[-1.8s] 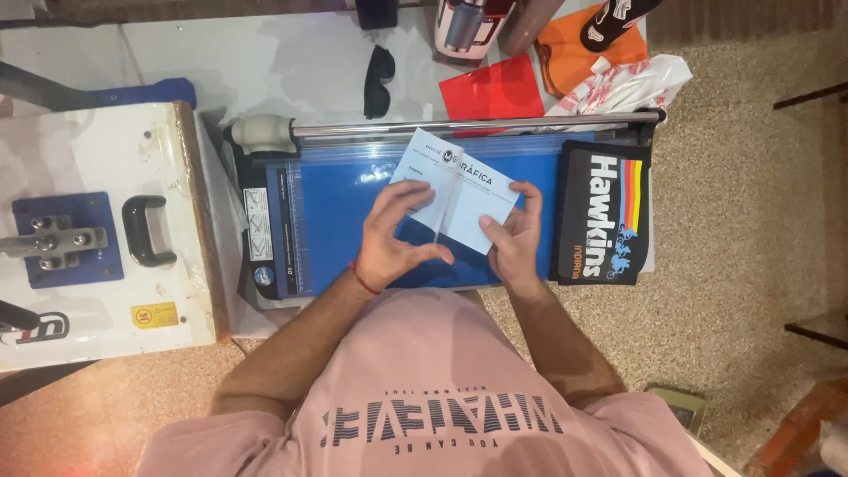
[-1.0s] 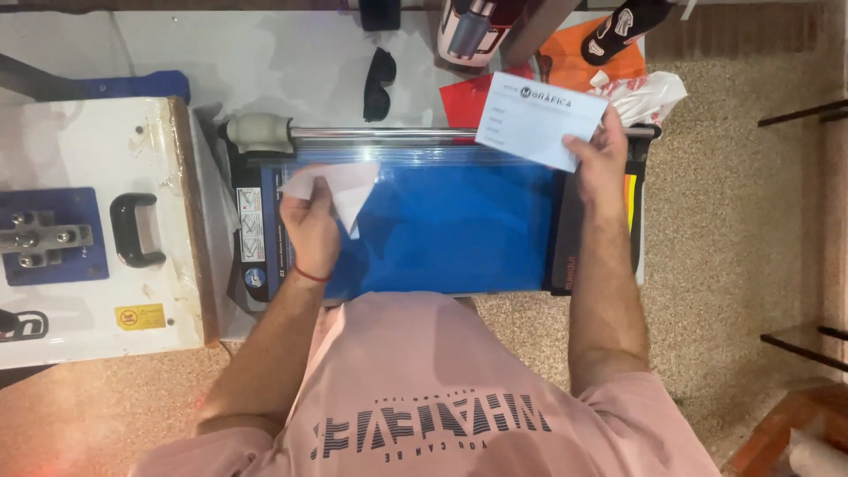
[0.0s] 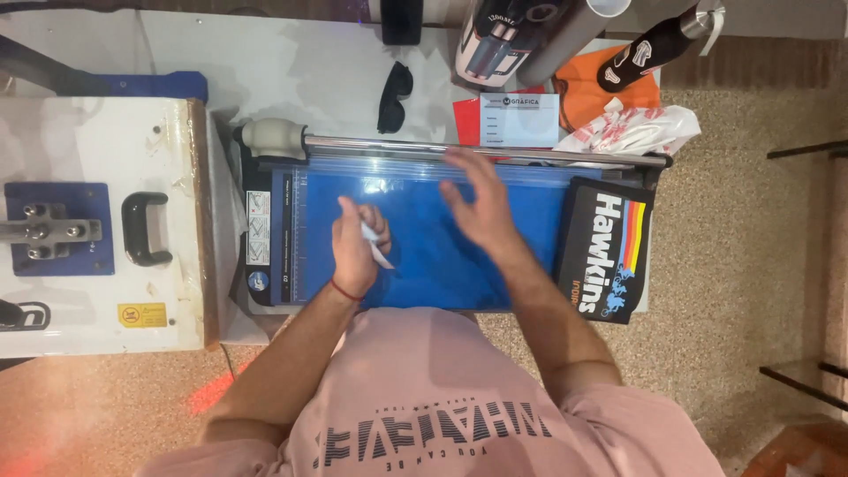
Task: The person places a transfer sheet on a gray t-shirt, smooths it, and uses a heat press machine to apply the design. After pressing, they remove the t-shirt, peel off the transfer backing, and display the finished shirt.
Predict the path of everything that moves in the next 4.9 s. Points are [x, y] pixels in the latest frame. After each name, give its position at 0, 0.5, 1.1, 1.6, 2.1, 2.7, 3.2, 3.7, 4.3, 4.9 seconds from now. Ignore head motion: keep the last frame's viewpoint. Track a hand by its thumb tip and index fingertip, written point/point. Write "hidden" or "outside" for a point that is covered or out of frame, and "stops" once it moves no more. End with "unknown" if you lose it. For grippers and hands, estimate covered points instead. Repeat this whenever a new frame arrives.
translucent backing sheet: [371, 240] [360, 232] [364, 226] [367, 220] [347, 222] hidden hidden hidden hidden hidden
black sunglasses: [394, 98] [391, 104] [465, 116] [514, 119] [518, 121] stops
left hand: [339, 197]/[363, 235] [370, 212]/[391, 212] [352, 207]/[363, 248] [379, 201]/[382, 238] [356, 201]/[364, 237] [307, 230]/[329, 261] [304, 233]/[326, 262] [304, 236]/[324, 263] [303, 239]/[324, 267] [287, 238]/[315, 271]
right hand: [443, 184]/[441, 158] [415, 114]/[378, 74] [474, 126]/[467, 101] [523, 132]/[521, 105] [471, 121]/[484, 120] [372, 14]/outside [378, 13]/[425, 4] [378, 9]/[425, 3] [374, 13]/[436, 0] [353, 76]/[370, 62]

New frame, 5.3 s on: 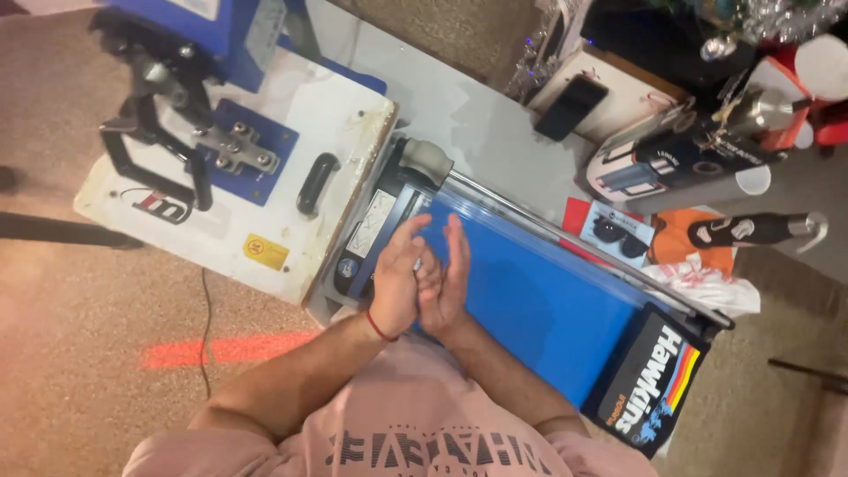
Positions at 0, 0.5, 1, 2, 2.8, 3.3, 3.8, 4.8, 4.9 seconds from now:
translucent backing sheet: [419, 264] hidden hidden hidden outside hidden hidden hidden hidden
left hand: [421, 239]/[430, 224] outside/[243, 417] outside outside outside outside outside outside outside
right hand: [427, 297]/[455, 229] outside/[277, 453] outside outside outside outside outside outside/[39, 409] outside/[78, 385]

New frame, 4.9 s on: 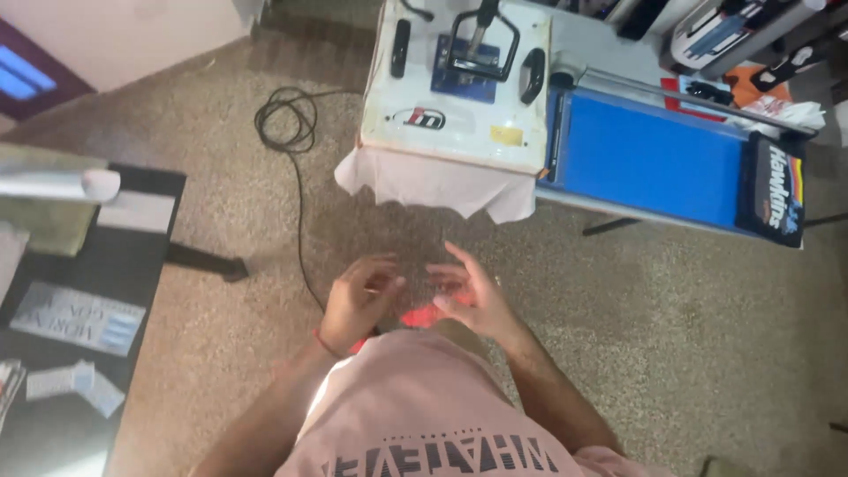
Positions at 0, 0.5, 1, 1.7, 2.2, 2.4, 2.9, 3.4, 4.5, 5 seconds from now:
blue and white heat press head with lever: [468, 64] [468, 64] [469, 59] [482, 58] [477, 49] stops
left hand: [404, 278]/[395, 269] [472, 46]/[447, 25] [487, 20]/[467, 34] [485, 26]/[471, 36] [480, 27]/[468, 37] [481, 27]/[468, 36] [480, 28]/[468, 37] [481, 26]/[469, 38] [485, 9]/outside [481, 19]/[470, 30]
right hand: [435, 305]/[449, 244] [503, 77]/[536, 45] [495, 11]/[490, 34] [497, 19]/[494, 37] [494, 13]/[492, 38] [494, 13]/[493, 40] [490, 15]/[491, 40] [490, 17]/[490, 39] [500, 9]/[496, 36] [494, 17]/[498, 36]

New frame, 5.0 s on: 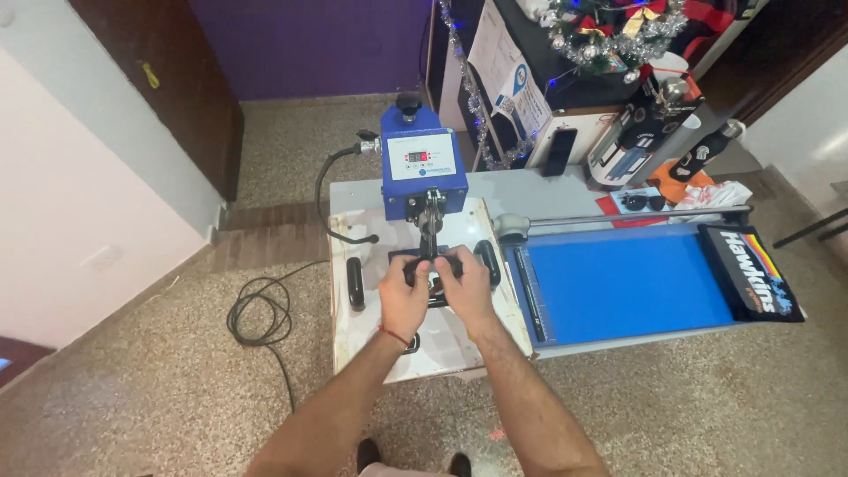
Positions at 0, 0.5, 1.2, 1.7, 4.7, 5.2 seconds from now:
blue and white heat press head with lever: [429, 241] [430, 233] [438, 257] [431, 248] [371, 137] [396, 133]
left hand: [426, 257]/[418, 261] [431, 254]/[420, 268] [455, 297]/[440, 299] [469, 354]/[443, 337] [301, 160]/[296, 133] [332, 134]/[337, 119]
right hand: [438, 253]/[446, 260] [440, 253]/[449, 264] [468, 305]/[470, 311] [477, 350]/[486, 327] unknown

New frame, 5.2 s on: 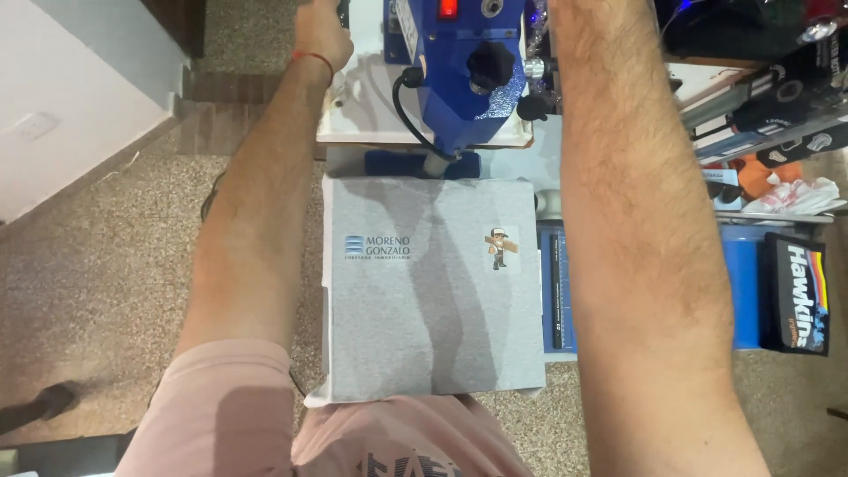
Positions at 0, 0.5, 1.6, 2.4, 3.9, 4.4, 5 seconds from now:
left hand: [336, 31]/[344, 5] [300, 140]/[273, 113] [258, 238]/[255, 226] [295, 250]/[287, 252] [336, 263]/[304, 268] [330, 262]/[290, 259] [336, 252]/[316, 248]

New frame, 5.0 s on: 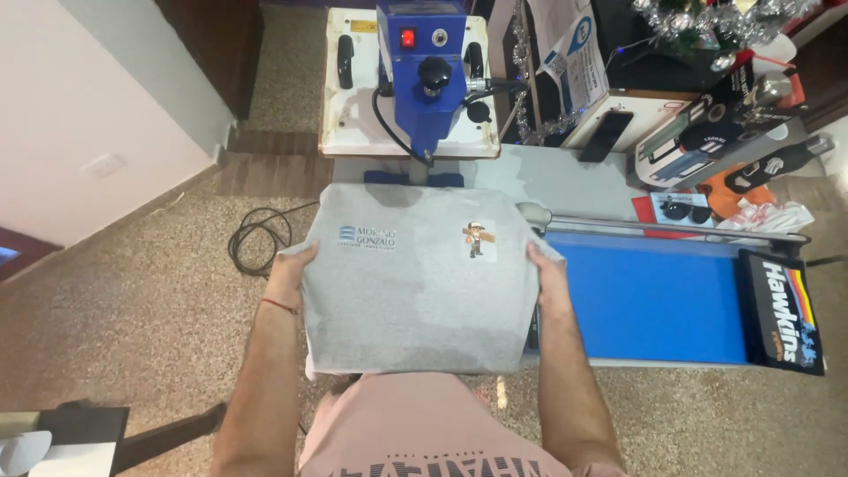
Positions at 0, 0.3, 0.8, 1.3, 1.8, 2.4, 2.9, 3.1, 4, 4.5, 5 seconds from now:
left hand: [331, 247]/[316, 247] [326, 240]/[312, 244] [337, 235]/[309, 242] [331, 236]/[315, 237] [327, 235]/[295, 238] [318, 240]/[292, 248] [324, 229]/[305, 233] [322, 243]/[301, 246] [308, 240]/[295, 251] [311, 241]/[295, 247] [306, 245]/[300, 250]
right hand: [519, 244]/[526, 244] [513, 242]/[527, 247] [514, 242]/[528, 248] [522, 239]/[534, 246] [518, 238]/[533, 246] [524, 227]/[537, 232] [520, 228]/[533, 233] [513, 234]/[532, 240] [519, 239]/[531, 240] stops

